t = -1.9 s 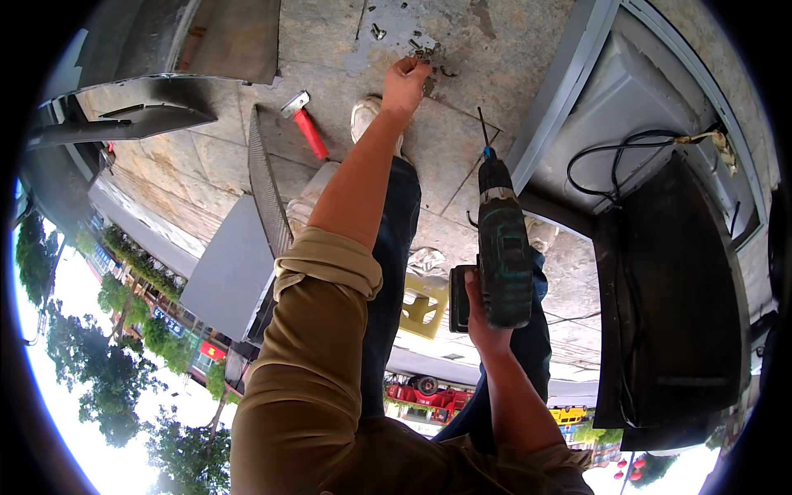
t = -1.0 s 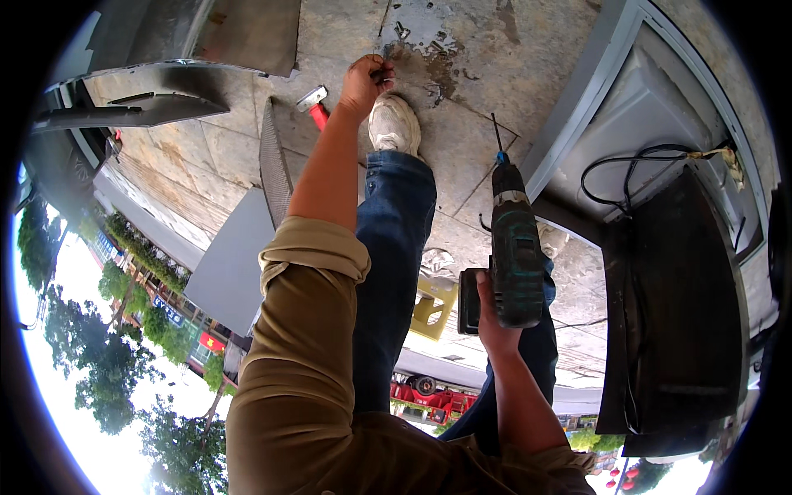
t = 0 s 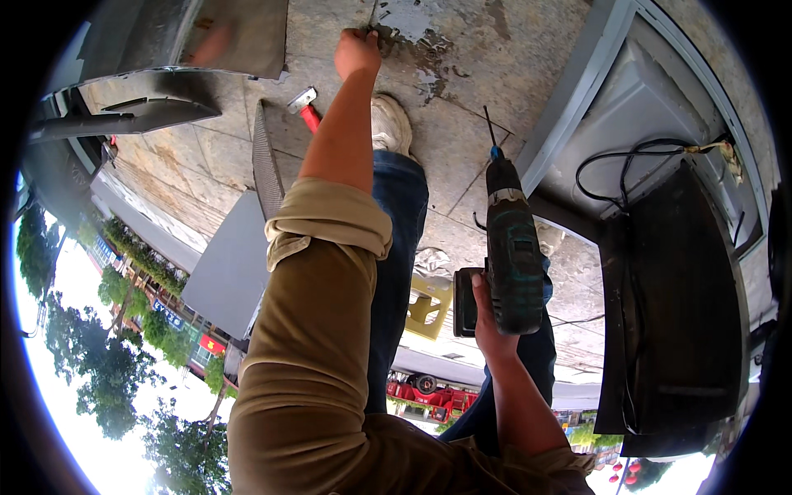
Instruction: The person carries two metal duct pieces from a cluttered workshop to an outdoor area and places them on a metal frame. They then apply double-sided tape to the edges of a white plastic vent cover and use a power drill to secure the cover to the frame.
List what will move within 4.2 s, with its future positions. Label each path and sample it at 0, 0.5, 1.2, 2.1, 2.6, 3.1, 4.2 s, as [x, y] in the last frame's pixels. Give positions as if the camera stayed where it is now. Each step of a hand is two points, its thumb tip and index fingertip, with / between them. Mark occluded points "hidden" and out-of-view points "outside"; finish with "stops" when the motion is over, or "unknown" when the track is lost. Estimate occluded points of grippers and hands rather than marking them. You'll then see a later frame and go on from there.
black and teal cordless drill: [511, 251] [507, 250] [545, 482] outside [547, 492] [588, 481] [598, 475]
white plastic vent cover: hidden hidden [685, 433] [685, 433] [685, 433] [685, 433] [690, 398]
small metal screws: [372, 33] [387, 69] outside outside [609, 480] [627, 443] hidden
left hand: [373, 34]/[360, 35] [384, 64]/[384, 66] outside outside [615, 482]/[612, 479] [632, 444]/[631, 439] [644, 405]/[645, 403]
right hand: [469, 285]/[479, 270] [469, 283]/[476, 274] outside/[533, 480] outside outside/[545, 493] [582, 483]/[594, 475] [584, 481]/[592, 478]

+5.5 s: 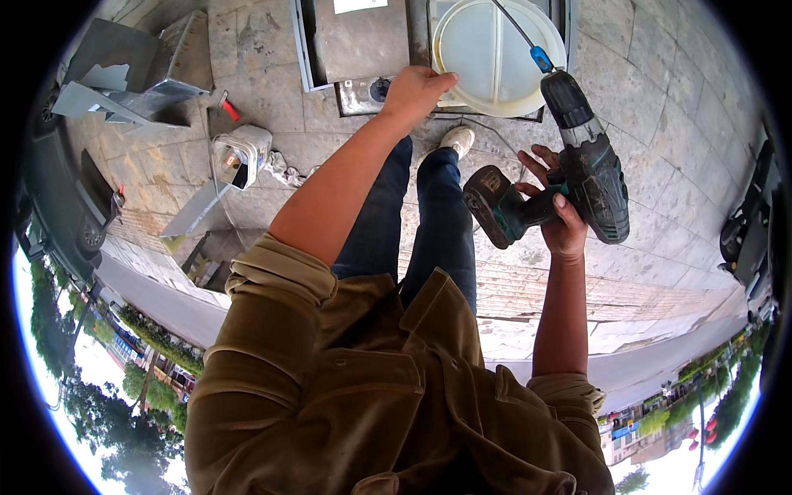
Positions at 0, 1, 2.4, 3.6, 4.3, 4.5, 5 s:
black and teal cordless drill: [588, 167] [546, 113] [549, 111] [545, 118] [626, 295] [608, 300] [557, 317]
left hand: [457, 77]/[443, 90] [457, 78]/[442, 92] [454, 104]/[450, 107] [455, 59]/[437, 65] [503, 79]/[487, 47] [536, 94]/[551, 61] [522, 100]/[528, 64]
right hand: [559, 196]/[556, 145] [517, 134]/[521, 103] [518, 131]/[523, 104] [513, 137]/[516, 111] [589, 314]/[598, 271] [575, 317]/[582, 273] [536, 327]/[530, 315]

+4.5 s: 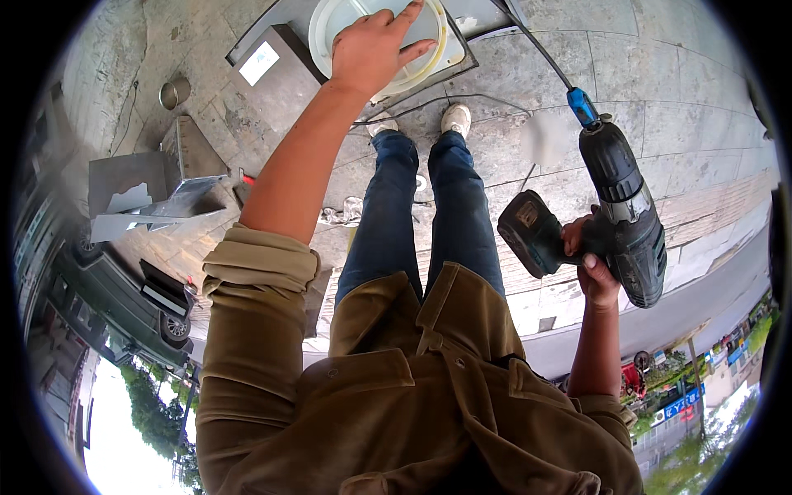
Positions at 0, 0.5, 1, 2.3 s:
black and teal cordless drill: [626, 223] [593, 261] [586, 265] [568, 273]
white plastic vent cover: [377, 40] [380, 33] [381, 31] [390, 29]
left hand: [431, 47]/[422, 9] [436, 58]/[419, 24] [431, 56]/[419, 31] [426, 30]/[407, 37]
right hand: [585, 258]/[586, 202] [566, 280]/[561, 269] [558, 283]/[555, 270] [540, 284]/[543, 280]

